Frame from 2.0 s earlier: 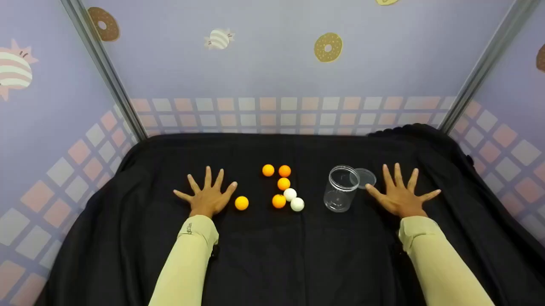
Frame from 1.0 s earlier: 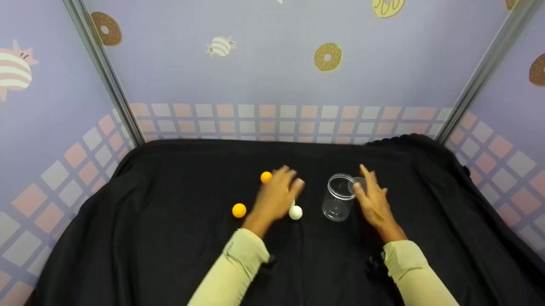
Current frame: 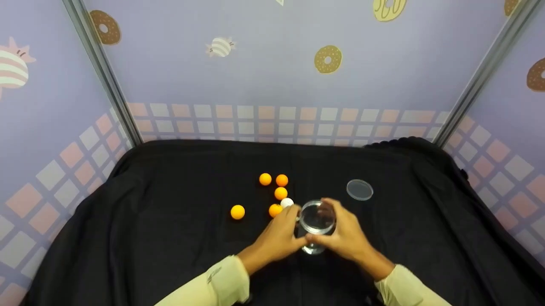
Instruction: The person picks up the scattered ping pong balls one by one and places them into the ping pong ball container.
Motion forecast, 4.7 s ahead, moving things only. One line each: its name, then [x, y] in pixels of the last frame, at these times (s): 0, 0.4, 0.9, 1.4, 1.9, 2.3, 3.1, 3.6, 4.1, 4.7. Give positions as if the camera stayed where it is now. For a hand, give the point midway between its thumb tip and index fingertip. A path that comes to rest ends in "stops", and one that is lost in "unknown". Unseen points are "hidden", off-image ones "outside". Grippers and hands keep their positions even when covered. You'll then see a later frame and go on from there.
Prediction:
orange ping pong ball: [238, 212] [238, 212] [239, 211] [240, 211] [244, 209] [267, 209] [313, 216] stops
left hand: [306, 221] [301, 228] [255, 204] [240, 206] [245, 204] [267, 204] [313, 212] stops
right hand: [312, 213] [308, 222] stops

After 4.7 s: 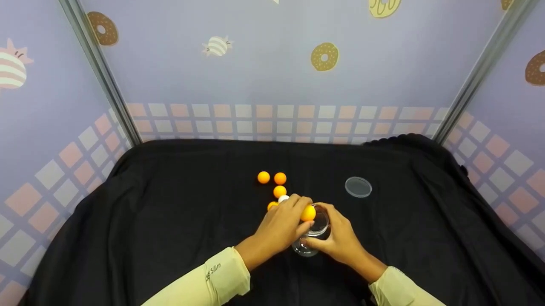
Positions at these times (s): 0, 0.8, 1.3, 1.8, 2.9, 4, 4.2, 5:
orange ping pong ball: [307, 212] [313, 234] stops
orange ping pong ball: [272, 207] [276, 207] [277, 207] [275, 208] [276, 206] [308, 208] [314, 214] [316, 217]
left hand: [310, 209] [300, 196] [278, 198] [274, 205] [275, 203] [309, 205] [313, 209] [314, 214]

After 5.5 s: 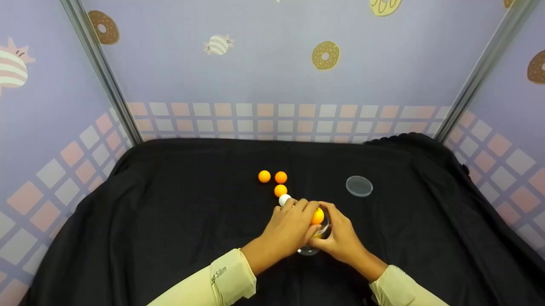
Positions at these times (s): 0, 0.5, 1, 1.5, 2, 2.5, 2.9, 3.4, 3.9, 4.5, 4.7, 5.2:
orange ping pong ball: [317, 216] [316, 215] [311, 220] [307, 224] [302, 229] stops
white ping pong ball: hidden hidden hidden hidden hidden hidden hidden [290, 211] [288, 208] [288, 198] [292, 195] [308, 207]
white ping pong ball: [284, 200] [284, 200] [284, 200] [284, 200] [281, 198] [278, 196] [275, 194] [263, 195] stops
orange ping pong ball: [280, 190] [280, 190] [280, 190] [280, 190] [280, 190] [280, 190] [276, 183] stops
left hand: [315, 213] [315, 212] [315, 211] [315, 210] [304, 189] [296, 196] [293, 208] [292, 210] [291, 206] [293, 196] [297, 193] [314, 205]

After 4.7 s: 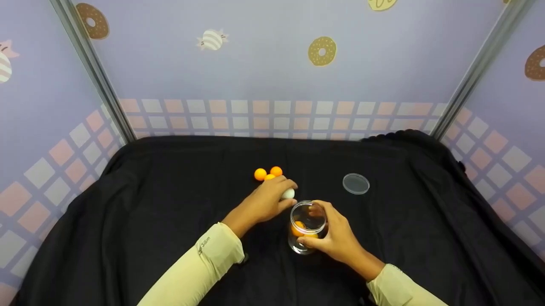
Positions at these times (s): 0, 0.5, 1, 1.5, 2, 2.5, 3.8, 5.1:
white ping pong ball: [288, 194] [304, 206] [306, 213] [306, 214] [299, 235] stops
left hand: [293, 192] [310, 204] [311, 214] [311, 214] [311, 215] [311, 213] [270, 187] [262, 194]

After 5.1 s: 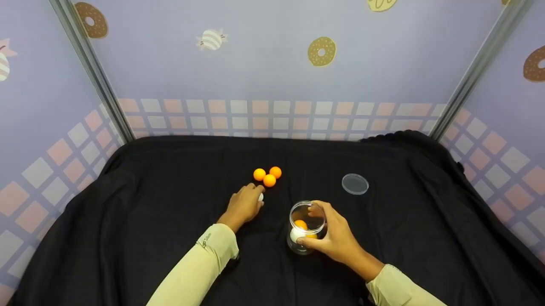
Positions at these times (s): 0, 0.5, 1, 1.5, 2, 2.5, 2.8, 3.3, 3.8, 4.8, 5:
white ping pong ball: [260, 196] [262, 195] [276, 193] [290, 189] [305, 199] [310, 209] [311, 211] [312, 212] [313, 212] [311, 223] [311, 223]
left hand: [261, 194] [264, 192] [278, 189] [293, 185] [308, 196] [314, 205] stops

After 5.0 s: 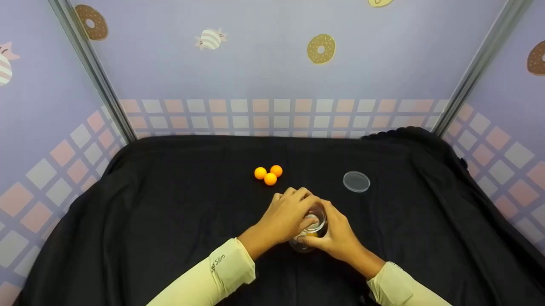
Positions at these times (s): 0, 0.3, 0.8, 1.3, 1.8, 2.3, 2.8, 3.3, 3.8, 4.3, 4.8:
orange ping pong ball: [270, 178] [270, 178] [270, 180] [270, 182] [271, 184] [268, 185] [274, 181] [292, 181] [303, 194] [307, 207] [305, 209]
left hand: [315, 207] [317, 207] [299, 178] [279, 174] [270, 181] [268, 183] [276, 179] [296, 180] [308, 192] [313, 207] [312, 206]

